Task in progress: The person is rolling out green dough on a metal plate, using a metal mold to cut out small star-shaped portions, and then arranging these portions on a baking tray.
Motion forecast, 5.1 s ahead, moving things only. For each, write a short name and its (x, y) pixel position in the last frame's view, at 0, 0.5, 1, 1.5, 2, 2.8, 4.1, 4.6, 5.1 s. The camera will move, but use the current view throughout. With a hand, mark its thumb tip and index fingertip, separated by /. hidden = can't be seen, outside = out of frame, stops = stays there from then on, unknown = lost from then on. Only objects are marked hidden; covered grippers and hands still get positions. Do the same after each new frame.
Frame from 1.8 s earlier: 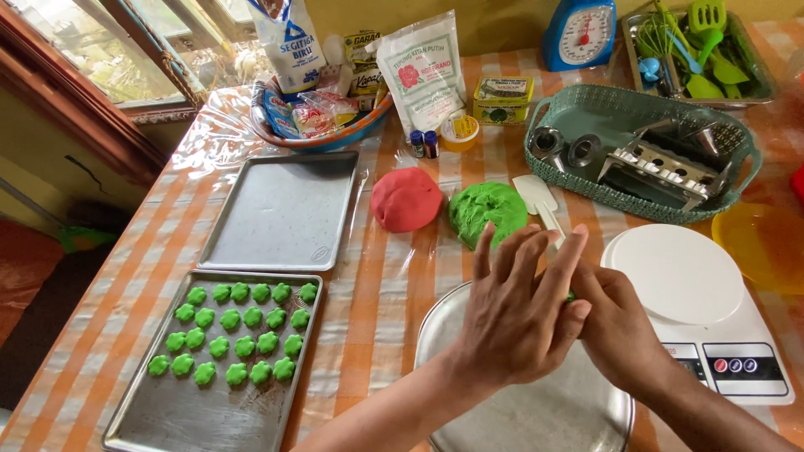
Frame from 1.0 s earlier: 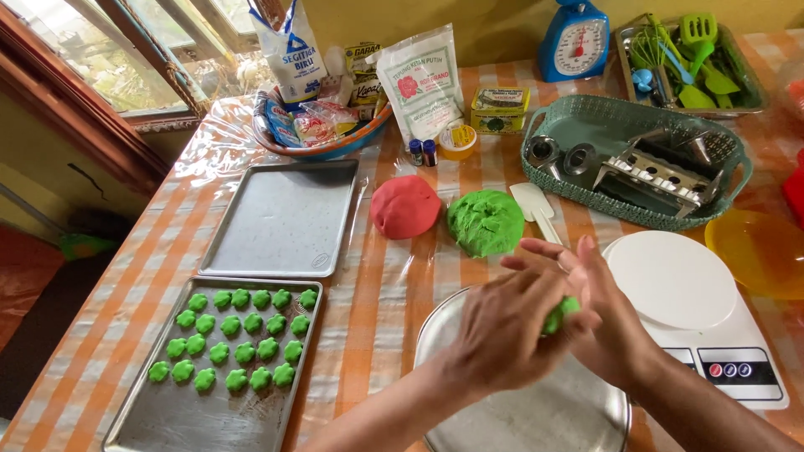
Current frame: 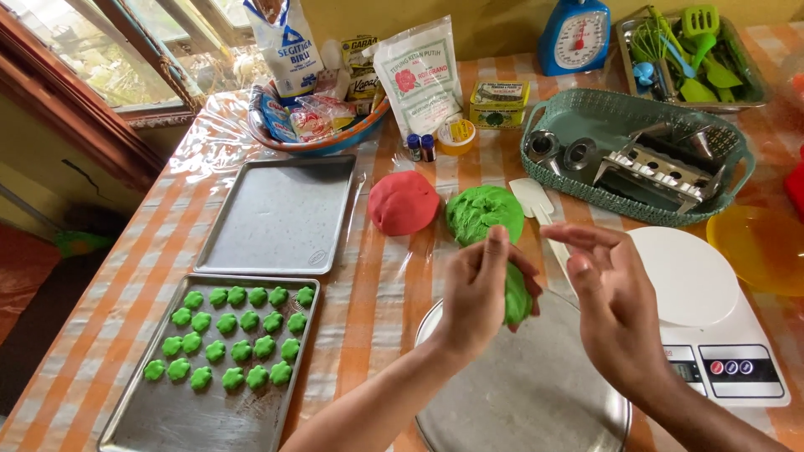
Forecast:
small lump of green dough: (513, 294) (568, 305) (523, 263) (552, 286) (579, 308) (496, 244) (484, 276) (506, 337) (503, 290)
left hand: (499, 230)/(534, 277) (608, 337)/(566, 227) (492, 225)/(527, 225) (569, 290)/(563, 311) (561, 287)/(543, 218) (448, 215)/(484, 206) (474, 220)/(499, 249) (458, 247)/(495, 237) (484, 231)/(505, 264)
right hand: (575, 260)/(557, 240) (573, 240)/(520, 227) (550, 301)/(521, 244) (589, 237)/(514, 255) (574, 252)/(555, 291) (684, 185)/(746, 201) (574, 284)/(557, 272) (497, 353)/(484, 284) (525, 317)/(505, 249)

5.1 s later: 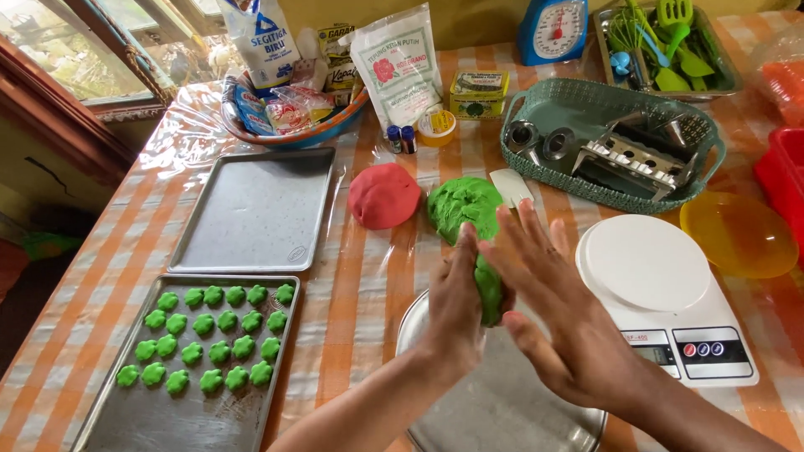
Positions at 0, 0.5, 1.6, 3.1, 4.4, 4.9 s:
small lump of green dough: (487, 286) (541, 315) (547, 319) (572, 299) hidden (543, 283)
left hand: (467, 227)/(489, 259) (562, 329)/(563, 280) (574, 307)/(575, 309) (633, 392)/(599, 261) (551, 291)/(548, 284) (493, 241)/(514, 234)
right hand: (509, 314)/(488, 246) (543, 280)/(482, 279) (580, 231)/(533, 235) (581, 221)/(499, 256) (554, 252)/(490, 272) (540, 299)/(536, 278)

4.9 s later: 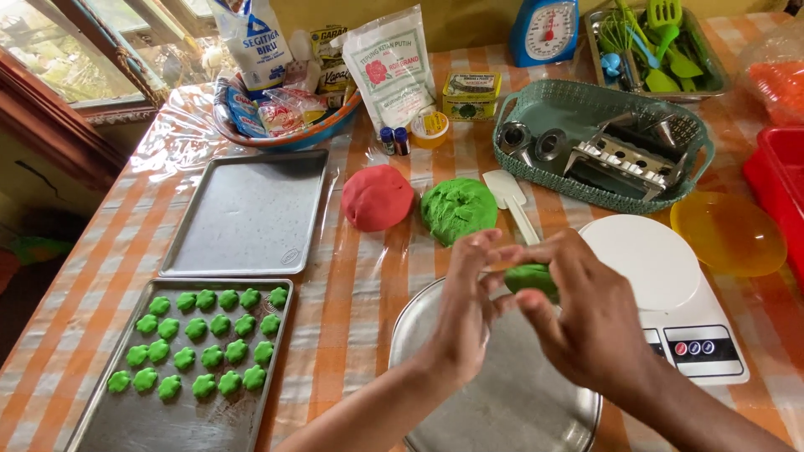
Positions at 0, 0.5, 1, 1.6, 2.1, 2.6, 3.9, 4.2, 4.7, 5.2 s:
small lump of green dough: (531, 281) (534, 332) (564, 319) (500, 305) (580, 330) (500, 294) (473, 271) hidden hidden hidden
left hand: (481, 240)/(503, 233) (564, 328)/(576, 306) (544, 301)/(517, 210) (485, 236)/(516, 286) (572, 349)/(545, 228) (478, 224)/(518, 244) (492, 229)/(499, 248) (449, 321)/(431, 303) (440, 332)/(421, 306) (444, 333)/(420, 302)
right hand: (527, 297)/(525, 276) (574, 225)/(500, 233) (539, 251)/(544, 303) (568, 241)/(564, 283) (549, 232)/(550, 288) (532, 321)/(494, 276) (553, 290)/(574, 263) (461, 448)/(454, 378) (450, 429)/(465, 337) (446, 420)/(454, 327)

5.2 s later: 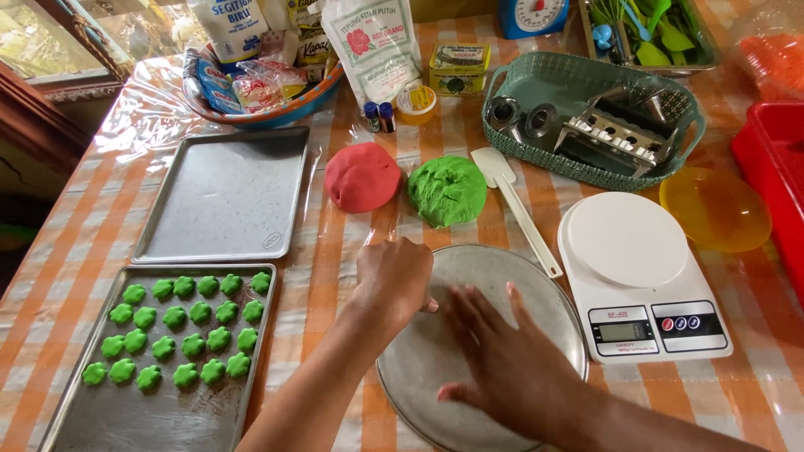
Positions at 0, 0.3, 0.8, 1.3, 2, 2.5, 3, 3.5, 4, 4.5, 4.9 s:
left hand: (436, 315)/(411, 284) (440, 317)/(407, 283) (438, 318)/(408, 281) (438, 317)/(405, 281) (438, 315)/(402, 284) (439, 318)/(406, 281) (425, 302)/(401, 282) (423, 296)/(406, 282) (419, 287)/(403, 281) stops
right hand: (439, 402)/(447, 309) (465, 389)/(491, 318) (452, 351)/(478, 271) (438, 406)/(452, 312) (463, 381)/(506, 311) (448, 343)/(468, 265) (434, 410)/(442, 325) (416, 425)/(400, 379) (450, 332)/(471, 262) (431, 433)/(441, 342) (490, 400)/(487, 377)

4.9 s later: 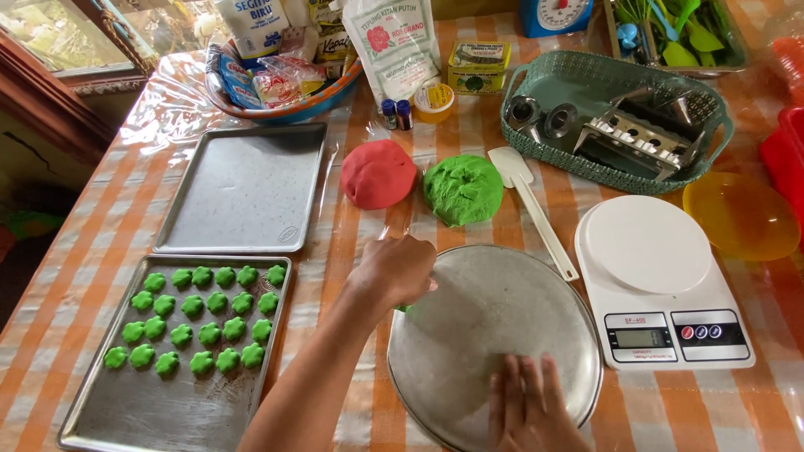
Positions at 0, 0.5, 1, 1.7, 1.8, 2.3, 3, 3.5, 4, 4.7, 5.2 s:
small lump of green dough: (403, 305) (401, 305) (401, 306) (404, 304) (403, 304) (467, 233) (489, 242) (503, 338) (548, 269) (448, 249) (540, 258)
left hand: (430, 287)/(413, 280) (431, 286)/(410, 281) (431, 283)/(412, 277) (430, 274)/(408, 282) (428, 273)/(408, 283) (446, 170)/(494, 175) (459, 187)/(506, 171) (494, 245)/(508, 301) (481, 273)/(465, 206) (437, 188)/(470, 236) (593, 345)/(555, 181)
right hand: (499, 400)/(497, 377) (508, 408)/(510, 388) (462, 329)/(483, 258) (437, 384)/(439, 303) (453, 356)/(473, 281) (478, 302)/(474, 250) (474, 256)/(484, 219) (561, 210)/(488, 196) (496, 261)/(476, 247) (555, 202)/(509, 206) (525, 187)/(476, 214)

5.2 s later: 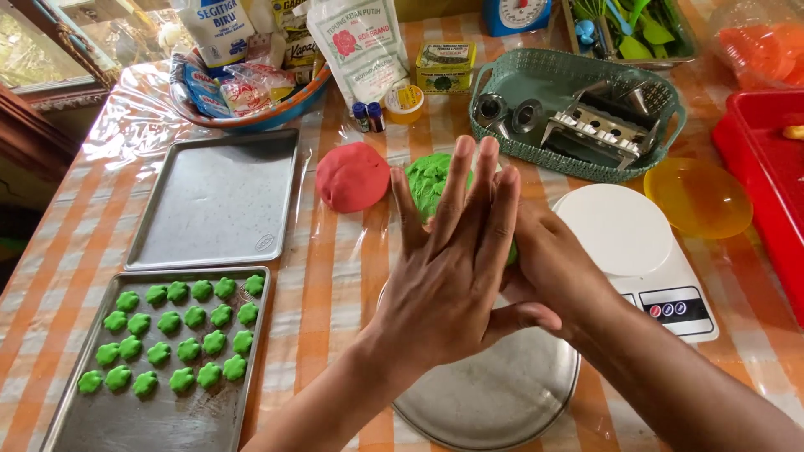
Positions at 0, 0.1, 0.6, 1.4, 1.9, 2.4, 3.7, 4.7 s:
small lump of green dough: (509, 249) (512, 228) (437, 237) (566, 242) (432, 253) (527, 220) (495, 261) (514, 234)
left hand: (563, 329)/(517, 173) (556, 333)/(521, 177) (409, 179)/(447, 181) (517, 279)/(470, 162) (399, 183)/(453, 235) (490, 284)/(457, 167) (426, 205)/(458, 161) (514, 317)/(495, 174)
right hand: (490, 181)/(446, 210) (509, 168)/(489, 211) (463, 258)/(462, 165) (571, 147)/(545, 226) (525, 188)/(484, 194) (527, 166)/(498, 203) (509, 234)/(482, 249) (530, 161)/(496, 220)

